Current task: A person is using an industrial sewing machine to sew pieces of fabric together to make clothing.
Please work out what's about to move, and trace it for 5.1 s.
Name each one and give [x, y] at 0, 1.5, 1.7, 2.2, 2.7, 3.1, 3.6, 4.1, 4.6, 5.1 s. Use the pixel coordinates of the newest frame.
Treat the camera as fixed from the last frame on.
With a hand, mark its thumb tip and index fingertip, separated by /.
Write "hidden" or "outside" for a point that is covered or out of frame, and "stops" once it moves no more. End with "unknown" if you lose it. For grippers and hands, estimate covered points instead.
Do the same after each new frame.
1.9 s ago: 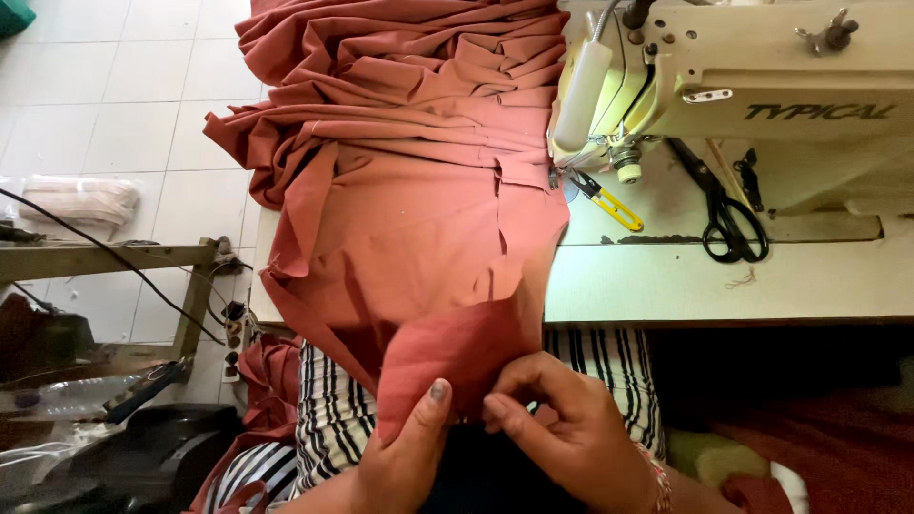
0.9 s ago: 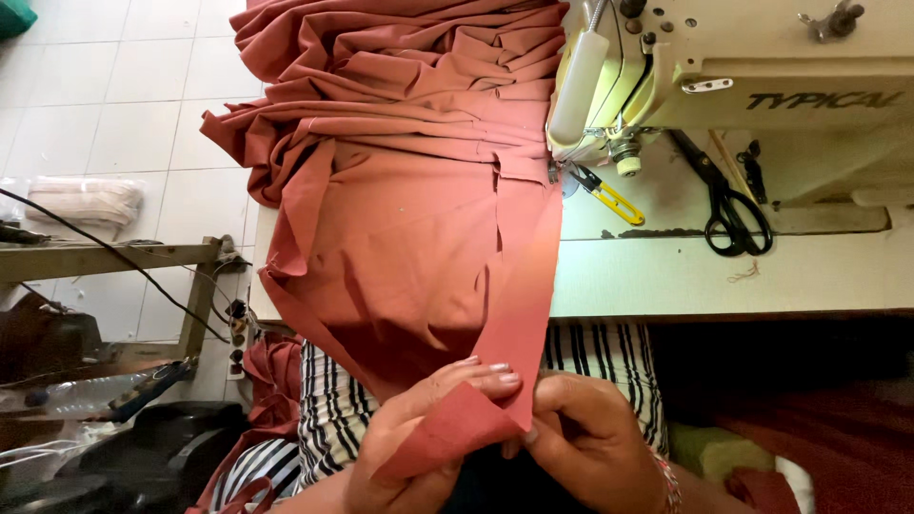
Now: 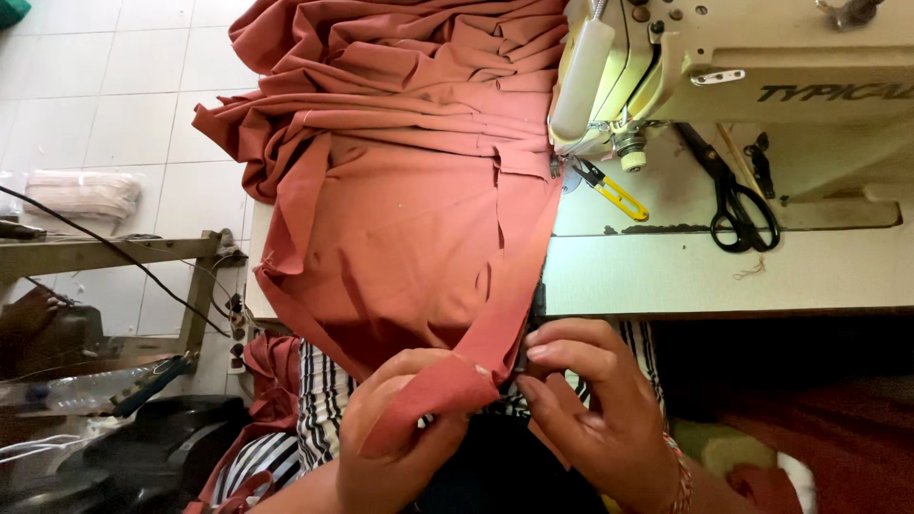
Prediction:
salmon-red fabric garment: [407, 203] [423, 177] [420, 175] [422, 163] [414, 141] [410, 122] [411, 110] [424, 134] stops
left hand: [466, 400]/[466, 387] [448, 219]/[466, 194] [535, 292]/[549, 264] [539, 263]/[552, 237] [529, 212]/[542, 174] [524, 175]/[535, 131] [524, 158]/[538, 123] [558, 334]/[565, 280] [533, 263]/[526, 256] [548, 301]/[557, 284]
right hand: [525, 382]/[538, 353] [558, 401]/[545, 397] [554, 397]/[544, 393] [557, 356]/[551, 351] [554, 292]/[550, 288] [548, 242]/[543, 236] [547, 245]/[536, 237] [576, 319]/[568, 323] [611, 286]/[596, 269] [599, 294]/[581, 268]

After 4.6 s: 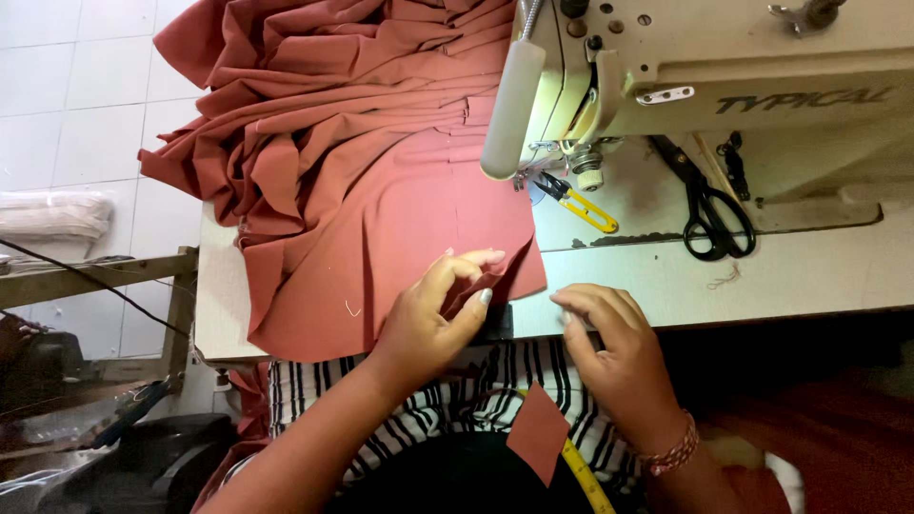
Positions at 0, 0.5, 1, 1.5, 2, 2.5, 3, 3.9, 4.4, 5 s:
salmon-red fabric garment: [364, 164] [368, 164] [370, 165] [370, 166] [368, 165] [365, 159] [360, 146] [346, 123] [348, 114] [344, 107]
left hand: [485, 298]/[477, 290] [506, 333]/[514, 315] [533, 336]/[533, 323] [537, 344]/[542, 329] [535, 338]/[533, 284] [513, 334]/[520, 284] [509, 289]/[516, 251] [499, 233]/[508, 198] [500, 212]/[507, 174] [492, 180]/[502, 142]
right hand: [571, 315]/[555, 298] [563, 319]/[543, 293] [565, 323]/[550, 297] [582, 317]/[561, 294] [568, 314]/[543, 286] [549, 318]/[526, 289] [544, 271]/[529, 255] [553, 246]/[531, 227] [576, 227]/[579, 208] [596, 226]/[592, 207]

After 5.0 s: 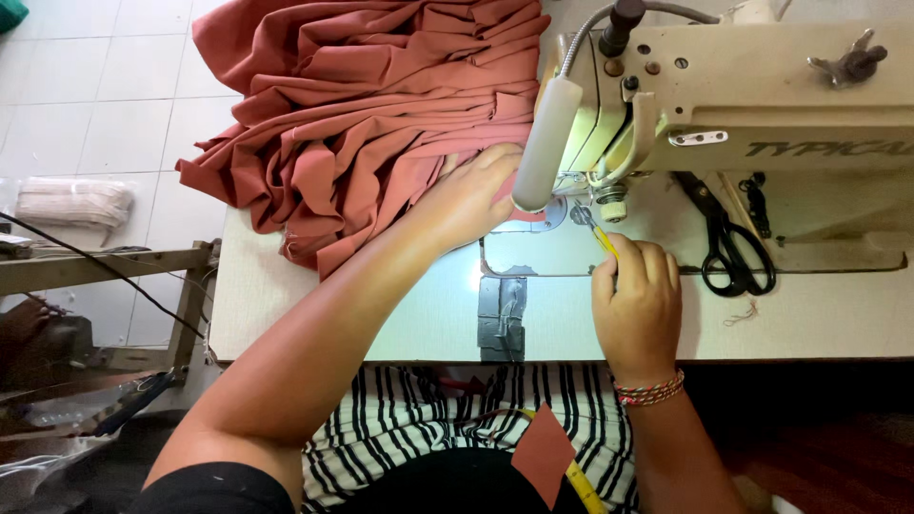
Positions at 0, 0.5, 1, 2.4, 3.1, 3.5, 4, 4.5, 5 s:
salmon-red fabric garment: [374, 121] [370, 123] [362, 124] [377, 225] [367, 272] [371, 312] [354, 322] [343, 333] [355, 349]
yellow thread snips: [603, 238] [619, 238] [568, 303] [651, 254] [647, 281] stops
left hand: [514, 201]/[526, 164] [521, 175]/[519, 165] [485, 162]/[483, 160] [396, 250]/[393, 232] [435, 292]/[452, 267] [422, 381]/[422, 378] [399, 331]/[412, 305] [397, 484]/[402, 464] [360, 300]/[367, 277]
right hand: [616, 255]/[614, 236] [644, 254]/[642, 228] [566, 321]/[548, 285] [648, 275]/[659, 252] [478, 346]/[477, 343] [452, 496]/[459, 489] [409, 380]/[425, 378] [463, 305]/[467, 281] [454, 347]/[451, 328]

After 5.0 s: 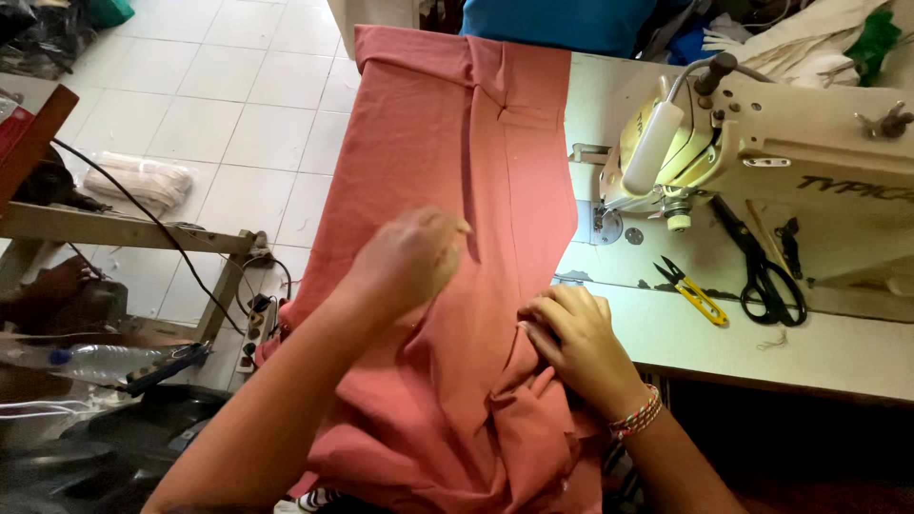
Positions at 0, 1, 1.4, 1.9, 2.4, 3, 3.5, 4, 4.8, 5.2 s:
salmon-red fabric garment: [443, 314] [454, 330] [449, 319] [442, 331] [462, 340] [466, 342] [470, 339] [470, 335] stops
left hand: [457, 271]/[463, 253] [465, 234]/[476, 225] [474, 205]/[464, 166] [514, 339]/[509, 289] [552, 282]/[548, 257] [566, 324]/[559, 301] [597, 348]/[617, 293] [606, 351]/[627, 300] [606, 348]/[634, 292] [612, 342]/[628, 290]
right hand: [526, 326]/[526, 309] [573, 350]/[569, 348] [512, 282]/[522, 278] [627, 396]/[634, 404] [668, 475]/[655, 482] [581, 306]/[586, 290] [636, 285]/[645, 255] [677, 235]/[679, 226] [641, 228]/[642, 207] [633, 219]/[645, 193]

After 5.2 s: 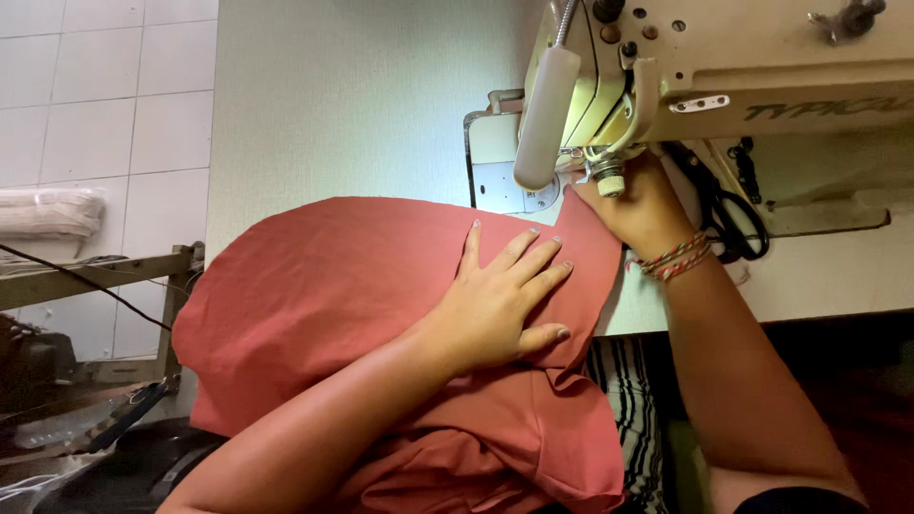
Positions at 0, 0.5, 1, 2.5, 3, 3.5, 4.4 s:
right hand: [561, 178]/[570, 143] [574, 163]/[584, 145] [554, 222]/[541, 201] [561, 203]/[551, 185] [560, 199]/[566, 182] [542, 192]/[566, 185] [546, 186]/[570, 159]

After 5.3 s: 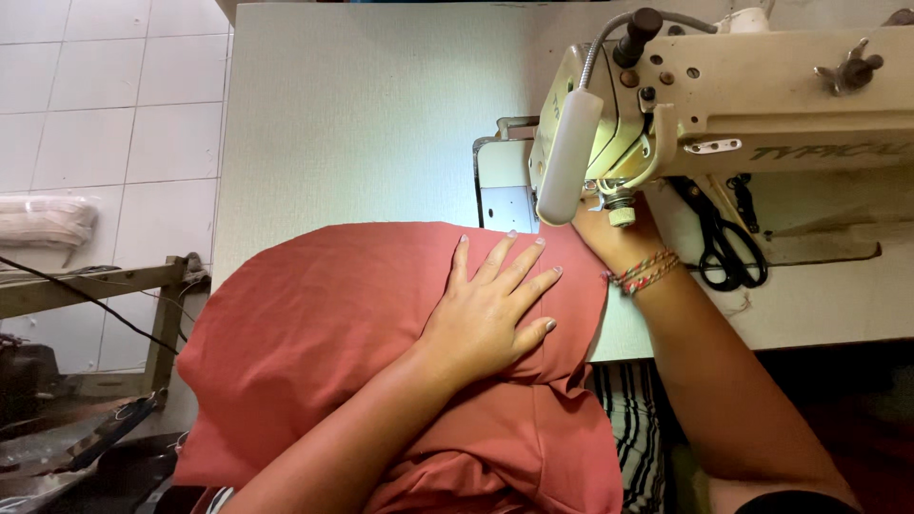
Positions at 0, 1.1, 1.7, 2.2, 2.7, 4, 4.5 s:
salmon-red fabric garment: [400, 366] [405, 370] [410, 370] [410, 371] [410, 374] [412, 356] [413, 346]
left hand: [549, 322]/[555, 273] [549, 321]/[554, 272] [558, 322]/[562, 272] [554, 322]/[559, 272] [545, 352]/[550, 294] [543, 323]/[547, 269] [520, 336]/[530, 293]
right hand: [590, 191]/[594, 172] [565, 245]/[551, 220] [576, 273]/[559, 238] [570, 288]/[555, 253] [566, 336]/[566, 285] [567, 303]/[563, 260] [593, 358]/[608, 340]

